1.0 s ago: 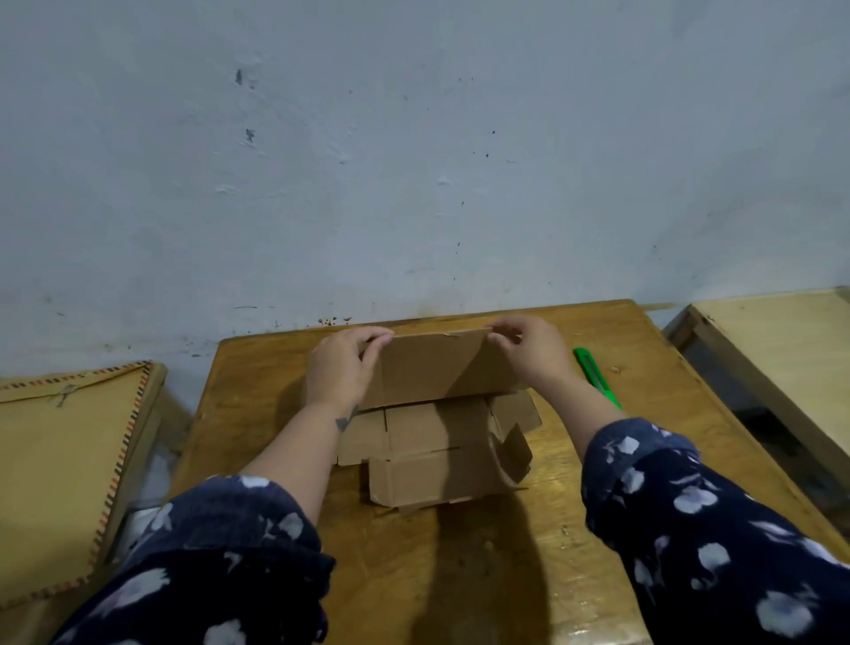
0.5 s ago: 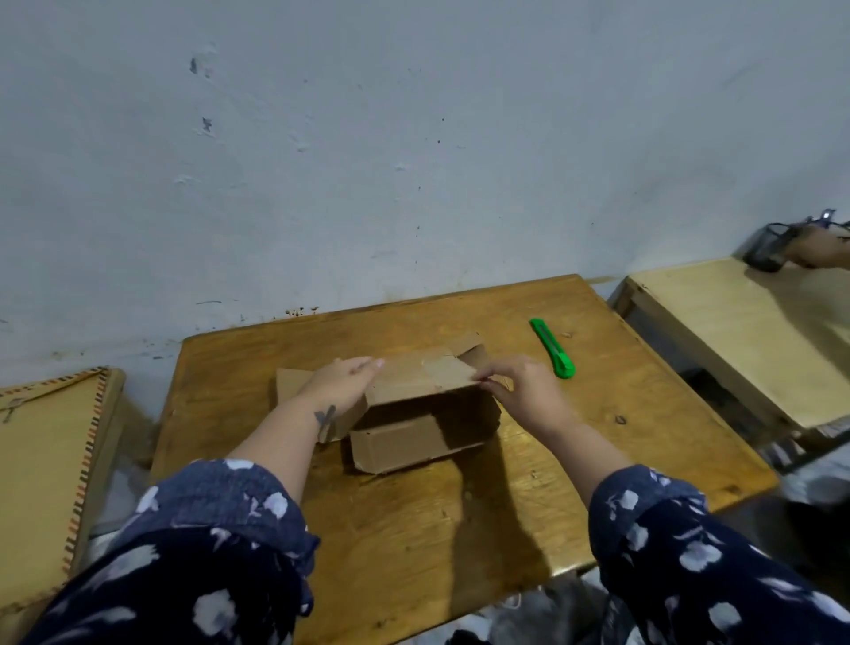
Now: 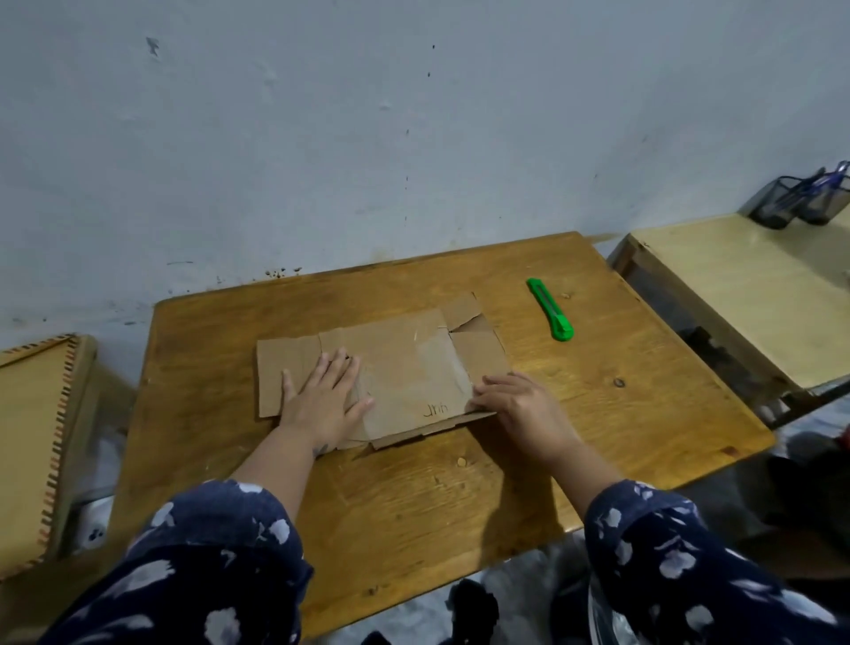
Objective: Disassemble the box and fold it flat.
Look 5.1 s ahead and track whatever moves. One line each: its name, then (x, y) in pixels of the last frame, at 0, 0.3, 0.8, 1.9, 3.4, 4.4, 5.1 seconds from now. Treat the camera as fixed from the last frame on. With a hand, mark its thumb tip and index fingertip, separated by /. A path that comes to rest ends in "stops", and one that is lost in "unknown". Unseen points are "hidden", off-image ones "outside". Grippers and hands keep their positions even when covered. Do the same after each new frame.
brown cardboard box: (396, 376) (396, 374) (399, 373) (383, 374) (382, 370) (418, 355) (419, 359)
left hand: (372, 395)/(357, 353) (364, 389)/(357, 353) (383, 398)/(356, 352) (382, 392)/(356, 349) (293, 388)/(267, 356) (408, 348)/(396, 332) (416, 355)/(413, 337)
right hand: (492, 413)/(471, 401) (478, 412)/(472, 376) (469, 362)/(486, 323) (406, 367)/(411, 333) (432, 350)/(432, 314) (448, 335)/(451, 305) (429, 362)/(430, 324)

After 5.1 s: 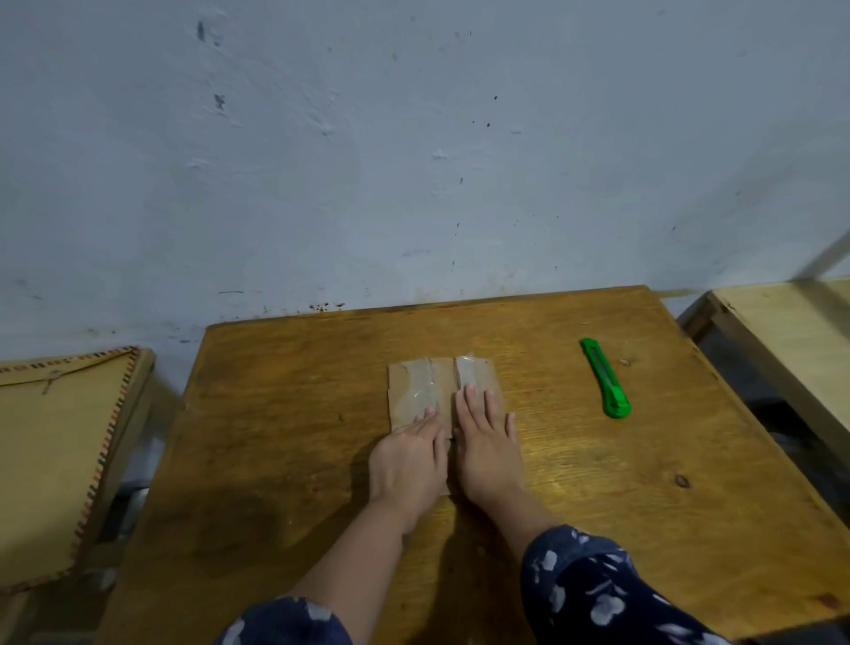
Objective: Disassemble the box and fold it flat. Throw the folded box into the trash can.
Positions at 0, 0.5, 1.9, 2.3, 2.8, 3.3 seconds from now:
brown cardboard box: (448, 423) (447, 422) (445, 437) (453, 499) (629, 583) outside
left hand: (443, 422)/(444, 399) (429, 386)/(411, 362) (428, 411)/(410, 375) (434, 470)/(421, 438) (612, 550)/(606, 502) outside
right hand: (458, 427)/(464, 384) (459, 427)/(461, 385) (463, 424)/(478, 385) (501, 488)/(510, 452) (689, 592)/(703, 532) outside

